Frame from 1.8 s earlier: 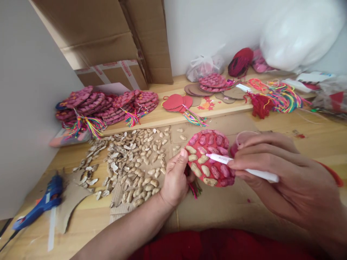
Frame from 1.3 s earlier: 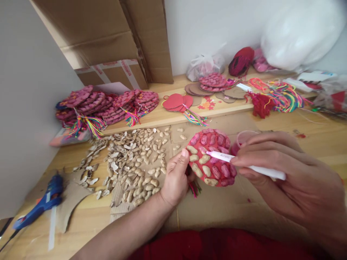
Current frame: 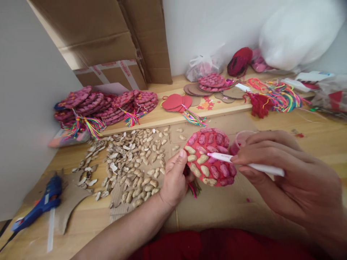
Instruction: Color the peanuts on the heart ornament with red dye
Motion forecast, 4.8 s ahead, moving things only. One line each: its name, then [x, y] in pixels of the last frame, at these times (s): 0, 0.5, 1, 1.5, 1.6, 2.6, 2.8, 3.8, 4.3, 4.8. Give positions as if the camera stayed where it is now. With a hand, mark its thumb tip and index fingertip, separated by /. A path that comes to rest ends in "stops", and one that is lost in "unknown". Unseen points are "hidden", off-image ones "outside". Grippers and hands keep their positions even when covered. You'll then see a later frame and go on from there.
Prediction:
white marker with pink tip: [246, 163] [252, 159] [244, 159] [248, 155] [252, 156] [243, 158] [247, 156] [249, 156] [254, 156] [293, 141]
right hand: [239, 168]/[237, 165] [243, 162]/[241, 155] [239, 164]/[236, 155] [241, 160]/[239, 152] [243, 160]/[241, 151] [238, 163]/[235, 155] [239, 160]/[237, 153] [244, 160]/[240, 152] [247, 160]/[244, 154] [283, 142]/[282, 134]

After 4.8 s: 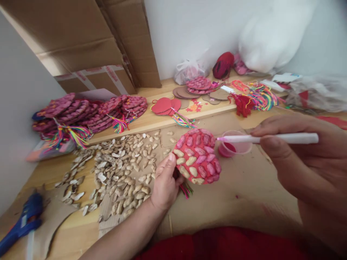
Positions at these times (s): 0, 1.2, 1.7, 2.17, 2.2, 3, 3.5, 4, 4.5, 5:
red heart ornament with peanut shells: [197, 157] [198, 158] [200, 159] [203, 160] [204, 160] [205, 162] [206, 163] [207, 164] stops
white marker with pink tip: [267, 139] [243, 139] [244, 139] [257, 152] [259, 154] [239, 160] [239, 159] [238, 159] [239, 159] [243, 160]
left hand: [175, 152]/[184, 157] [180, 153]/[186, 158] [181, 154]/[188, 159] [181, 156]/[190, 163] [181, 156]/[190, 164] [183, 157]/[191, 164] [184, 159]/[196, 164] [184, 159]/[196, 166] [187, 160]/[199, 165] [186, 161]/[197, 169]
right hand: [259, 140]/[257, 133] [238, 137]/[239, 135] [240, 137]/[240, 135] unknown

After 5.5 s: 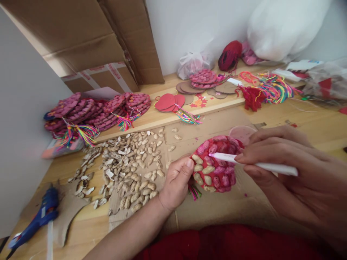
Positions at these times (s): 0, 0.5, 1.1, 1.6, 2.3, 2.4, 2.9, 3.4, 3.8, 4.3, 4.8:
red heart ornament with peanut shells: [215, 164] [211, 160] [210, 157] [209, 158] [212, 162] [210, 160] [211, 163] [209, 161] stops
white marker with pink tip: [253, 163] [248, 177] [241, 182] [258, 168] [252, 162] [252, 163] [253, 163] [248, 166] [247, 165] [250, 161] [245, 163]
left hand: [192, 160]/[207, 164] [191, 165]/[200, 174] [190, 164]/[200, 171] [185, 158]/[198, 161] [185, 154]/[194, 160] [183, 153]/[193, 157] [184, 154]/[193, 162] [182, 151]/[186, 164] stops
right hand: [245, 167]/[242, 164] [235, 180]/[235, 174] [233, 184]/[232, 178] [244, 168]/[243, 163] [245, 166]/[241, 163] [246, 167]/[241, 164] [246, 169]/[242, 164] [243, 170]/[238, 165] [242, 169]/[238, 165] [243, 167]/[239, 160] [241, 166]/[238, 162]

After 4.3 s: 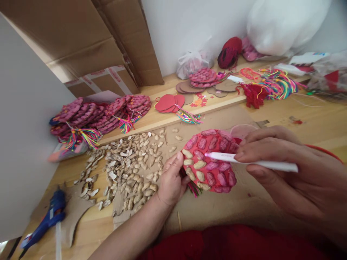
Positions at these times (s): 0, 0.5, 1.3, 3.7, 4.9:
red heart ornament with peanut shells: [210, 161] [209, 159] [206, 156] [201, 167] [201, 165]
white marker with pink tip: [251, 161] [246, 163] [238, 162] [234, 168] [275, 128]
left hand: [183, 152]/[188, 164] [182, 151]/[188, 162] [182, 152]/[193, 164] [185, 153]/[197, 159] [182, 152]/[196, 150]
right hand: [244, 167]/[239, 160] [242, 166]/[238, 162] [235, 166]/[230, 160] [230, 171]/[224, 168] [269, 125]/[271, 124]

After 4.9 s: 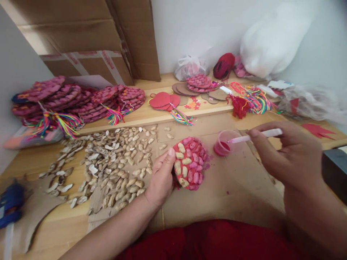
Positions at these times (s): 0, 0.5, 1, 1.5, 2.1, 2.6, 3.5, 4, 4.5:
white marker with pink tip: [254, 136] [236, 139] [236, 139] [265, 139] [223, 159] [224, 160] [224, 165] [225, 163] [222, 163]
left hand: [175, 149]/[187, 149] [177, 150]/[188, 149] [177, 151]/[189, 150] [178, 150]/[191, 152] [179, 150]/[192, 154] [179, 150]/[192, 148] [178, 149]/[191, 155] [174, 146]/[188, 151] [175, 146]/[187, 151]
right hand: [250, 133]/[251, 133] [233, 138]/[233, 137] [232, 139]/[232, 136] [256, 140]/[257, 136] [221, 164]/[217, 157] [221, 165]/[217, 160] [219, 169]/[215, 166] stops

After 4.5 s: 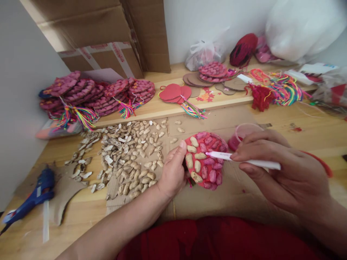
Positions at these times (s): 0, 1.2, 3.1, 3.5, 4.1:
red heart ornament with peanut shells: [206, 160] [207, 161] hidden hidden [200, 187]
white marker with pink tip: [243, 160] [244, 156] hidden [288, 164] [306, 128]

